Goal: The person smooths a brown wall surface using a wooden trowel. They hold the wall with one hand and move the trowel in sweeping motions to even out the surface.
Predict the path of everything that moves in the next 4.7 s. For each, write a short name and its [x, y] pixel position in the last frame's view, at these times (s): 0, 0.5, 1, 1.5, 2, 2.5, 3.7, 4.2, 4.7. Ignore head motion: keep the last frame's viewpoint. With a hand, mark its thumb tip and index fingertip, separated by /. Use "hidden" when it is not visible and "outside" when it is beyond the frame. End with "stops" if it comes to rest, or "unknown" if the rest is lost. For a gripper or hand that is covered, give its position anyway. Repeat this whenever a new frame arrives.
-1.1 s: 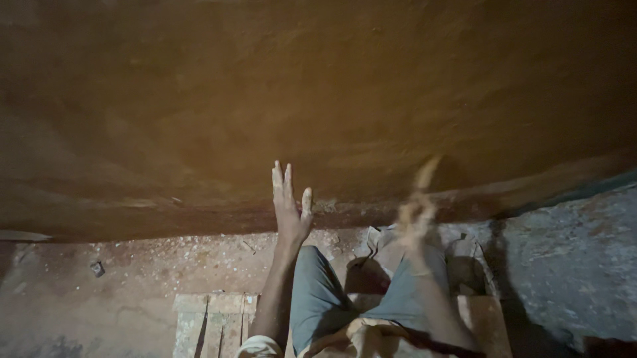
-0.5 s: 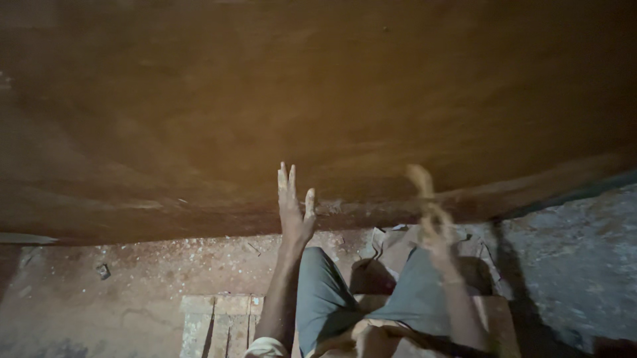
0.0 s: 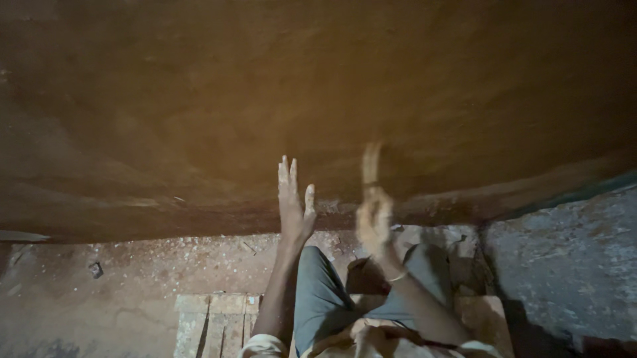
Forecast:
wide flat paintbrush with wooden handle: [370, 181] [467, 177] [359, 170] [543, 155] [362, 195] [352, 141] [297, 204] [278, 191] [238, 161]
left hand: [312, 186]/[293, 159] [309, 183]/[290, 155] [302, 181]/[281, 153] [305, 176]/[285, 147] [312, 177]/[292, 149] [292, 182]/[272, 156] [246, 187]/[227, 164] [236, 186]/[220, 164] [213, 192]/[201, 170]
right hand: [372, 212]/[374, 193] [460, 207]/[463, 190] [380, 209]/[366, 193] [510, 191]/[537, 163] [364, 217]/[369, 197] [356, 197]/[359, 167] [300, 221]/[299, 200] [283, 216]/[283, 196] [255, 196]/[249, 171]

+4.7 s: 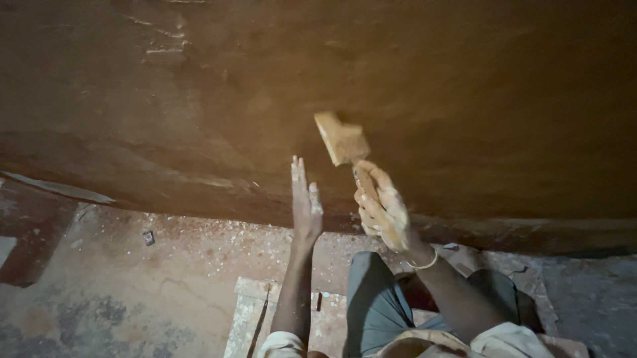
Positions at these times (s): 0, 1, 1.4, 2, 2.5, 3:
wide flat paintbrush with wooden handle: [352, 155] [449, 149] [446, 221] [490, 224] outside [613, 219]
left hand: [313, 183]/[300, 159] [362, 181]/[349, 155] [406, 181]/[391, 153] [450, 191]/[439, 160] [489, 201]/[479, 168] [509, 204]/[500, 170]
right hand: [366, 193]/[360, 167] [442, 206]/[454, 174] [440, 246]/[443, 224] [488, 244]/[497, 227] outside [601, 245]/[624, 230]

